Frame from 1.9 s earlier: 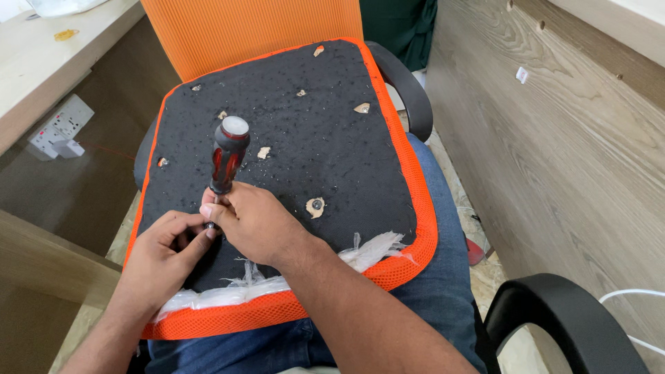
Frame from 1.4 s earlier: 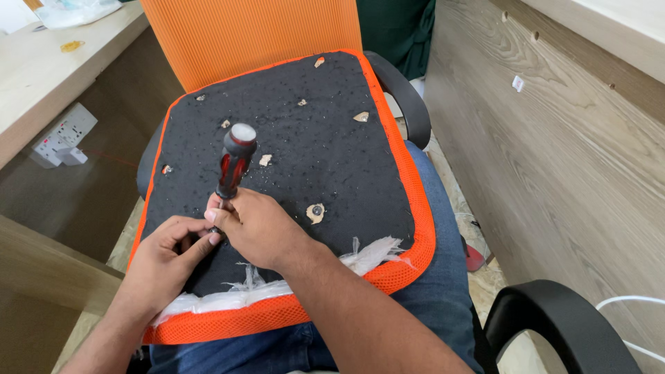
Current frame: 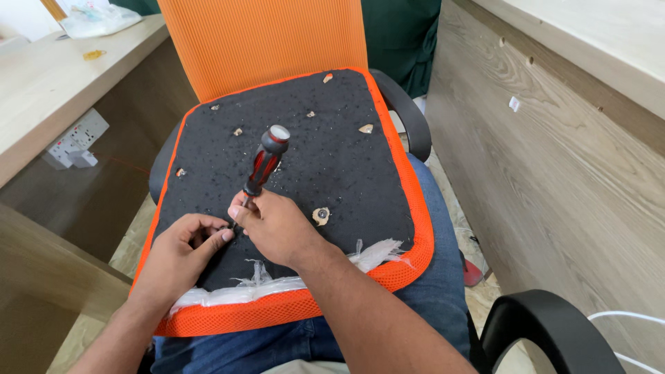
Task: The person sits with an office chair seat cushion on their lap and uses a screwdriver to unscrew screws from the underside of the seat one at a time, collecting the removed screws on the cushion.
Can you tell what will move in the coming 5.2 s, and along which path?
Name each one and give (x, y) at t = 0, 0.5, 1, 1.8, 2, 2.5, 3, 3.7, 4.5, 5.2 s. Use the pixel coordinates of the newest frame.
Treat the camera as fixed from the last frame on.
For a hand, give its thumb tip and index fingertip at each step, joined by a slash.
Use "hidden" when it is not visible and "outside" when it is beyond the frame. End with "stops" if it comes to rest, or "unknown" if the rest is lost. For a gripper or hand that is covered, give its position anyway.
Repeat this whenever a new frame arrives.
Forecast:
red and black screwdriver: (257, 181) (296, 143) (332, 152) (331, 157) (333, 156) (334, 158) (335, 157) (329, 155) (325, 157) (342, 160)
left hand: (229, 236)/(227, 228) (217, 223)/(209, 229) (223, 237)/(240, 230) (213, 230)/(218, 221) (208, 235)/(227, 226) (230, 233)/(227, 228) (230, 229)/(226, 230) (231, 229)/(227, 227) (230, 230)/(220, 235) (229, 232)/(228, 226)
right hand: (233, 209)/(234, 215) (276, 179)/(277, 184) (299, 178)/(299, 183) (297, 180)/(297, 185) (297, 179)/(297, 183) (302, 179)/(296, 184) (301, 180)/(296, 184) (297, 184)/(296, 188) (294, 186)/(291, 191) (303, 181)/(300, 185)

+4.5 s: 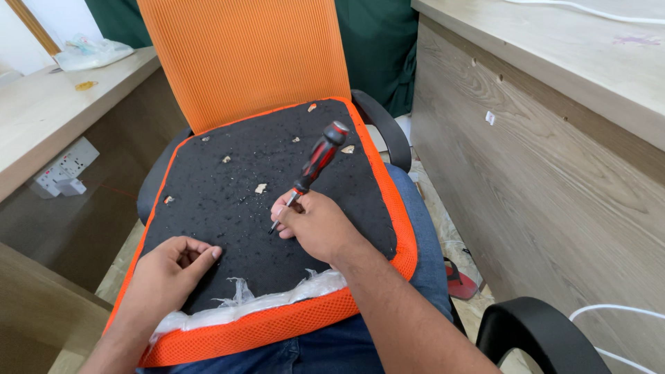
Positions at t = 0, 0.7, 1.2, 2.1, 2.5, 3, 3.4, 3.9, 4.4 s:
red and black screwdriver: (306, 180) (322, 182) (325, 181) (321, 185) (318, 181) (310, 180) stops
left hand: (215, 255)/(206, 260) (214, 257)/(213, 251) (219, 248)/(215, 248) (220, 260)/(217, 236) (218, 258)/(219, 244) (219, 258)/(218, 243) (220, 258)/(217, 249) (214, 260)/(214, 243) (215, 263)/(221, 254)
right hand: (276, 209)/(274, 214) (285, 203)/(282, 207) (288, 203)/(285, 207) (287, 208)/(282, 212) (285, 207)/(283, 211) (280, 205)/(280, 210) (279, 207)/(281, 210) (282, 210)/(281, 213) (283, 211)/(281, 215)

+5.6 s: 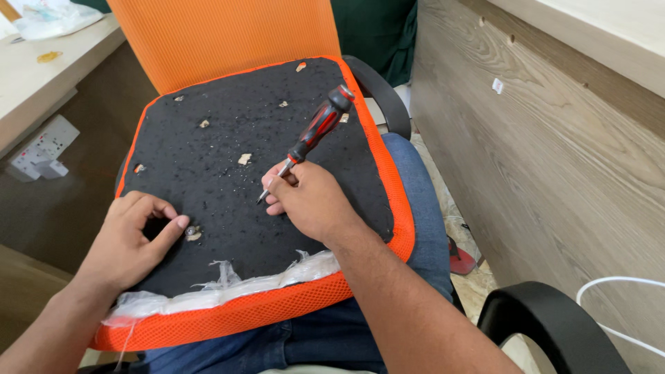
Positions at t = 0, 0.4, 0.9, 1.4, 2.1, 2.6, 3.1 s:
red and black screwdriver: (302, 148) (299, 148) (278, 117) (285, 133) (284, 133) (278, 138) (283, 138)
left hand: (183, 224)/(170, 219) (192, 221)/(187, 228) (285, 218)/(272, 209) (293, 211)/(285, 209) (291, 205)/(293, 201) (293, 211)/(289, 207) (297, 214)/(289, 209)
right hand: (267, 178)/(266, 182) (268, 180)/(267, 183) (277, 168)/(278, 155) (279, 177)/(279, 166) (289, 172)/(282, 172) (283, 176)/(279, 177) (283, 174)/(277, 175)

